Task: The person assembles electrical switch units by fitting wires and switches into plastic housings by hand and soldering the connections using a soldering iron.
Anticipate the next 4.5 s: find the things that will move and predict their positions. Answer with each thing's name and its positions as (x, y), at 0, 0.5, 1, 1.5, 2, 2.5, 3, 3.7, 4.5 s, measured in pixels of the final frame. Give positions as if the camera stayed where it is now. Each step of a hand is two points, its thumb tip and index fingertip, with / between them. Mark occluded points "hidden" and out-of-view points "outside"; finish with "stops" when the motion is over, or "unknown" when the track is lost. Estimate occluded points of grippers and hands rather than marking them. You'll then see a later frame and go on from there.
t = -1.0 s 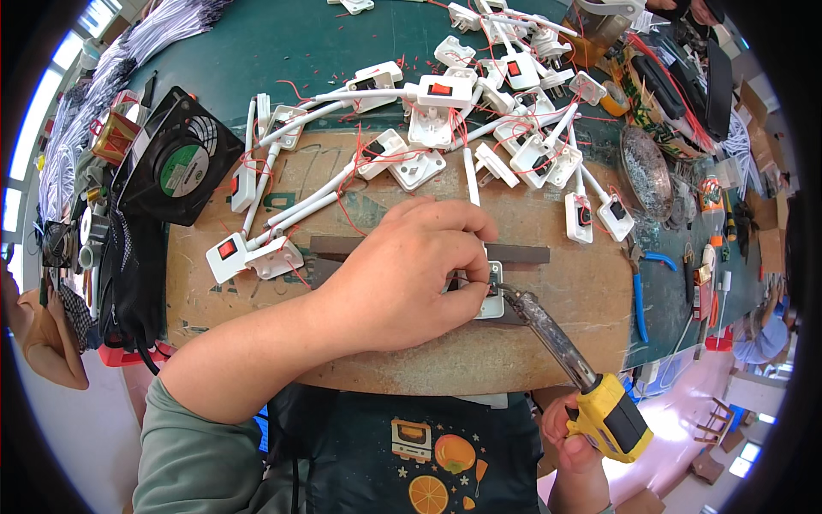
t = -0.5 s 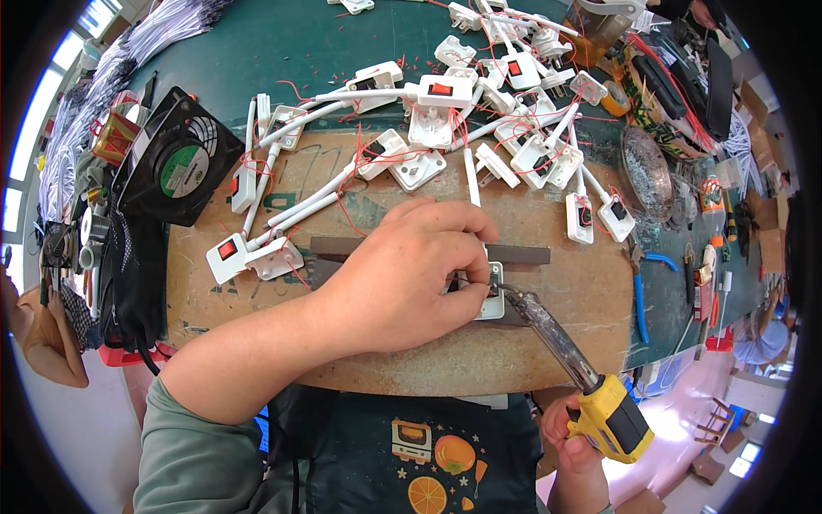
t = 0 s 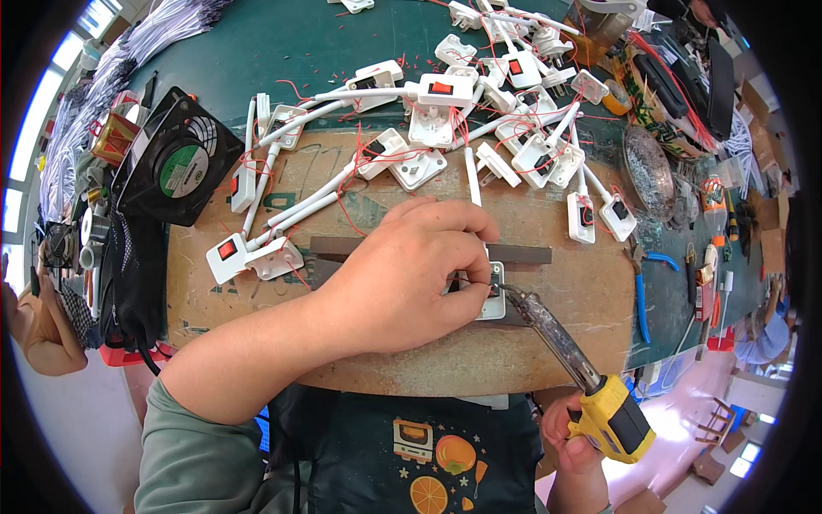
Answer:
yellow soldering gun: (606, 412) (693, 352) (685, 233) (677, 239) stops
white switch housing with stem and red wires: (492, 290) (482, 290) (479, 290) (487, 288) (489, 289) (489, 291) (490, 287) (477, 289) (520, 287)
left hand: (468, 293)/(467, 287) (462, 292)/(463, 281) (463, 293)/(458, 284) (466, 292)/(465, 283) (474, 294)/(465, 288) (475, 296)/(467, 290) (476, 294)/(468, 289) (465, 296)/(461, 292) (482, 280)/(502, 199)
right hand: (563, 451)/(567, 392) (675, 383)/(653, 328) (681, 244)/(657, 258) (676, 279)/(660, 278) (578, 351)/(600, 325) (503, 329)/(528, 279) (510, 238)/(517, 213) (457, 198)/(467, 190) (530, 174)/(524, 165)

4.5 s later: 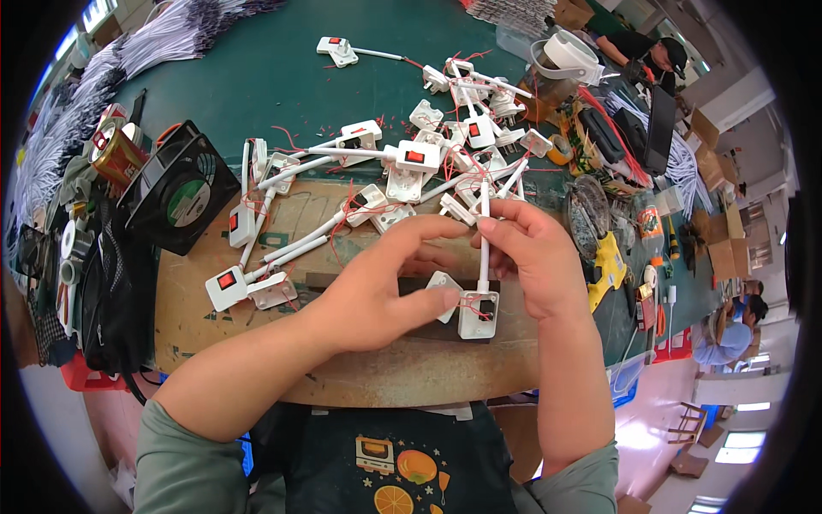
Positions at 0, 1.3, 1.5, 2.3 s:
left hand: (449, 305)/(463, 242) (424, 278)/(428, 235) (422, 238)/(426, 211) (357, 74)/(355, 62)
right hand: (484, 222)/(479, 214) (499, 457)/(495, 453) (498, 439)/(497, 431) (510, 367)/(513, 361)

